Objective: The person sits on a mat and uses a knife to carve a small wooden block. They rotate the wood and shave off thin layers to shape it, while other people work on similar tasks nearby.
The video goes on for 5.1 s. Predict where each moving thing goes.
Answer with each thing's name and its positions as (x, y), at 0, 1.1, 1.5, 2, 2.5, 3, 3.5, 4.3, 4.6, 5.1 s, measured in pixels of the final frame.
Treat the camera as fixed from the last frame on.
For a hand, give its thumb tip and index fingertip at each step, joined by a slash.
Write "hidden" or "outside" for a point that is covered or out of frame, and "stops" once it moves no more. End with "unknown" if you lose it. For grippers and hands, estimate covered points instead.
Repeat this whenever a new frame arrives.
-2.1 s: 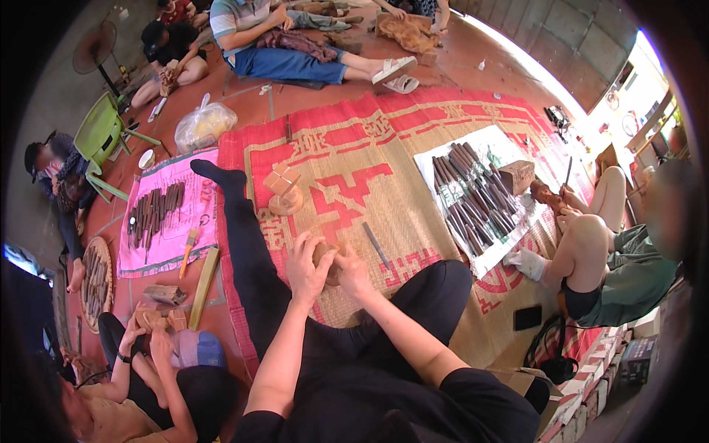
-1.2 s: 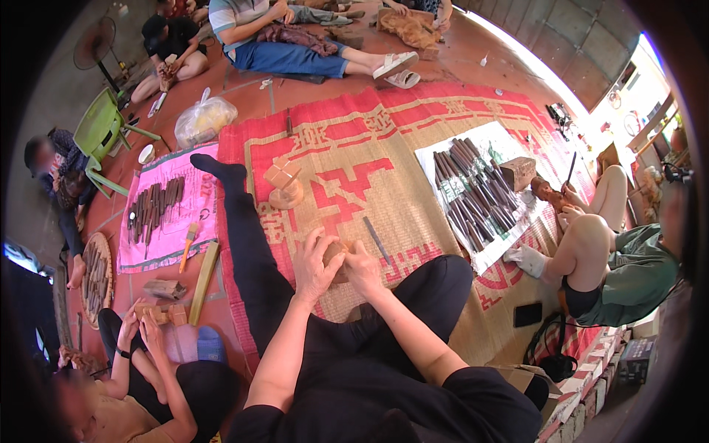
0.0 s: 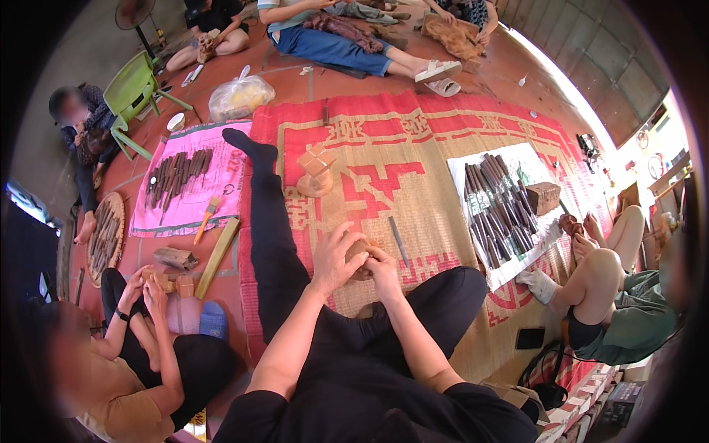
carved wooden figure with square base: (359, 258) (376, 274) (368, 259) (366, 250) (358, 252) (354, 258) (355, 266) (304, 248) (225, 245) (307, 216)
small folded piece of sandpaper: hidden hidden hidden hidden hidden (369, 253) (384, 241) (572, 246) (534, 224) (480, 214)
left hand: (365, 256)/(361, 238) (380, 286)/(389, 251) (363, 273)/(384, 240) (373, 251)/(356, 221) (365, 259)/(349, 226) (360, 271)/(354, 235) (357, 277)/(344, 241) (315, 254)/(281, 213) (231, 246)/(181, 213) (323, 224)/(275, 166)
right hand: (366, 257)/(362, 245) (384, 273)/(375, 262) (369, 260)/(367, 252) (368, 260)/(365, 254) (371, 261)/(363, 246) (359, 261)/(356, 252) (390, 248)/(383, 237) (565, 266)/(574, 241) (534, 244)/(537, 223) (477, 229)/(484, 211)

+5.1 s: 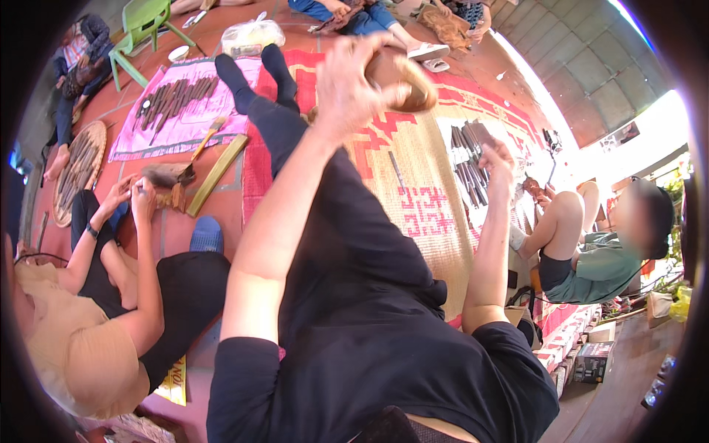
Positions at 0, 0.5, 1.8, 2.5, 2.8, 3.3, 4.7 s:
carved wooden figure with square base: (399, 82) (389, 160) (377, 145) (372, 148) (378, 150) (383, 154) (384, 154)
small folded piece of sandpaper: (484, 136) (420, 148) (381, 161) (376, 161) hidden hidden (377, 185)
left hand: (408, 92)/(390, 42) (398, 168)/(404, 135) (384, 150)/(374, 126) (373, 149)/(367, 127) (384, 149)/(379, 131) (392, 161)/(388, 138) (396, 162)/(391, 139)
right hand: (483, 145)/(486, 136) (422, 157)/(421, 151) (376, 175)/(376, 168) (380, 170)/(373, 159) (394, 171)/(387, 164) (390, 177)/(387, 170) (381, 181)/(376, 176)

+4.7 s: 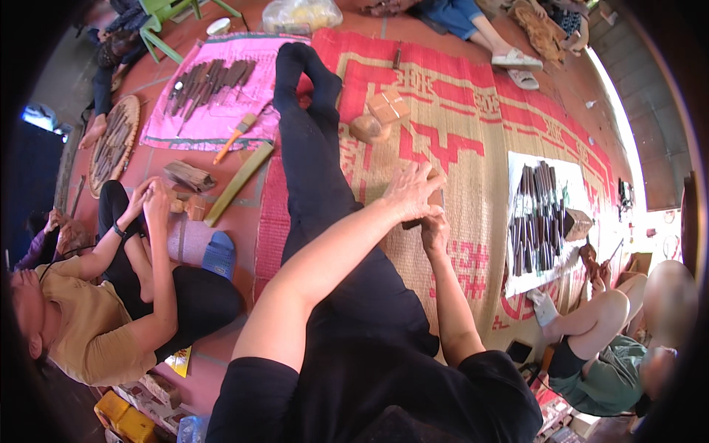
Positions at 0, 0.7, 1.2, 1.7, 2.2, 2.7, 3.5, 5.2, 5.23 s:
small folded piece of sandpaper: (414, 223) (415, 221) (416, 220) (398, 235) (398, 229) (435, 224) (424, 214) stops
right hand: (421, 219)/(416, 213) (431, 205)/(430, 202) (437, 211)/(436, 198) (433, 233)/(440, 223) (401, 241)/(394, 232) (437, 218)/(439, 215) (426, 204)/(428, 201) (430, 201)/(432, 198) (433, 203)/(435, 200)

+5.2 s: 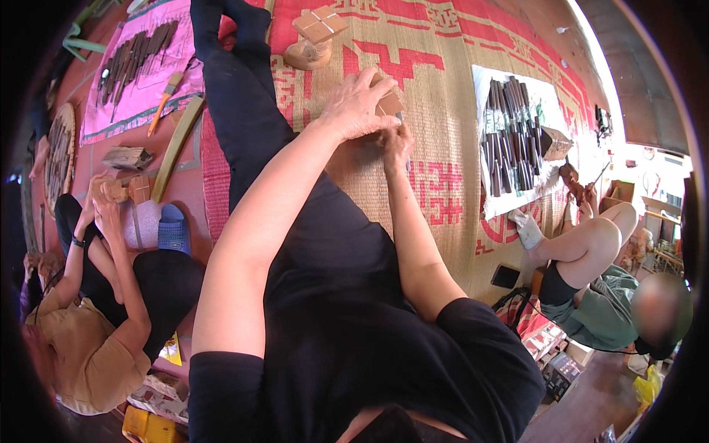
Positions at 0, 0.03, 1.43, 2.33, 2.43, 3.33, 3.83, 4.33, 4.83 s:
right hand: (387, 123)/(388, 119) (390, 124)/(392, 121) (373, 134)/(383, 118) (388, 137)/(405, 120) (389, 134)/(405, 118) (389, 124)/(391, 114) (384, 131)/(397, 114) (386, 123)/(394, 112) (391, 123)/(401, 109)

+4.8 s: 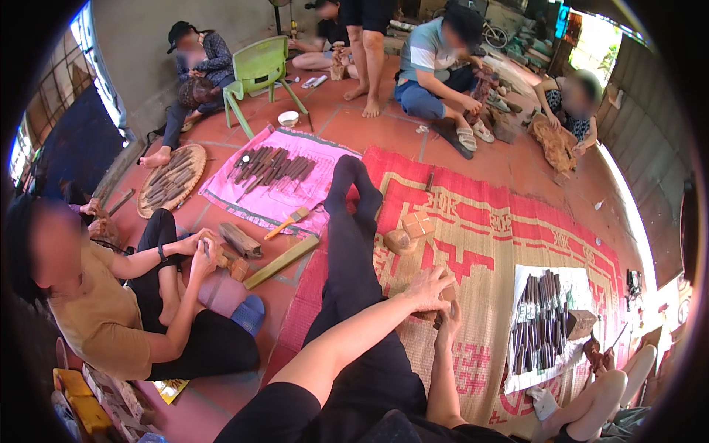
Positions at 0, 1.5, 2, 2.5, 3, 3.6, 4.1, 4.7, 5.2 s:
carved wooden figure with square base: (440, 298) (439, 295) (441, 295) (444, 295) (448, 295) (438, 304) (436, 307) (437, 308) (441, 314)
left hand: (445, 306)/(452, 278) (444, 308)/(453, 275) (438, 308)/(453, 277) (443, 307)/(455, 275) (443, 308)/(456, 277) (437, 309)/(460, 285) (440, 316)/(461, 291) (447, 318)/(462, 291) (437, 327)/(458, 293)
right hand: (445, 308)/(455, 298) (443, 305)/(448, 296) (444, 292)/(445, 289) (450, 285)/(446, 282) (453, 286)/(448, 278) (452, 278)/(446, 273) (452, 283)/(450, 276) (447, 283)/(446, 278) (445, 312)/(445, 307)

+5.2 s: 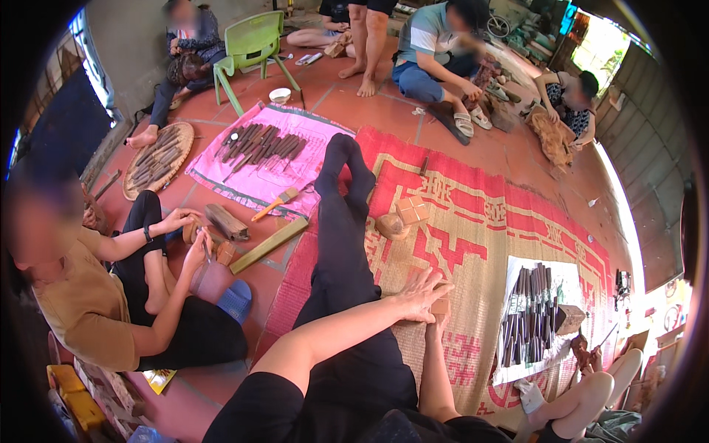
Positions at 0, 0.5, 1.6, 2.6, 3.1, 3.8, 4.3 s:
carved wooden figure with square base: (433, 305) (433, 302) (431, 301) (428, 285) (434, 290) (430, 296) (430, 295)
left hand: (428, 317)/(451, 284) (430, 319)/(455, 287) (433, 311)/(454, 281) (441, 280)/(437, 251) (441, 295)/(446, 265) (440, 302)/(449, 270) (442, 303)/(452, 273)
right hand: (436, 301)/(436, 296) (444, 282)/(444, 280) (435, 301)/(436, 302) (439, 277)/(441, 276) (434, 285)/(434, 278) (442, 287)/(437, 283) (440, 297)/(439, 289)

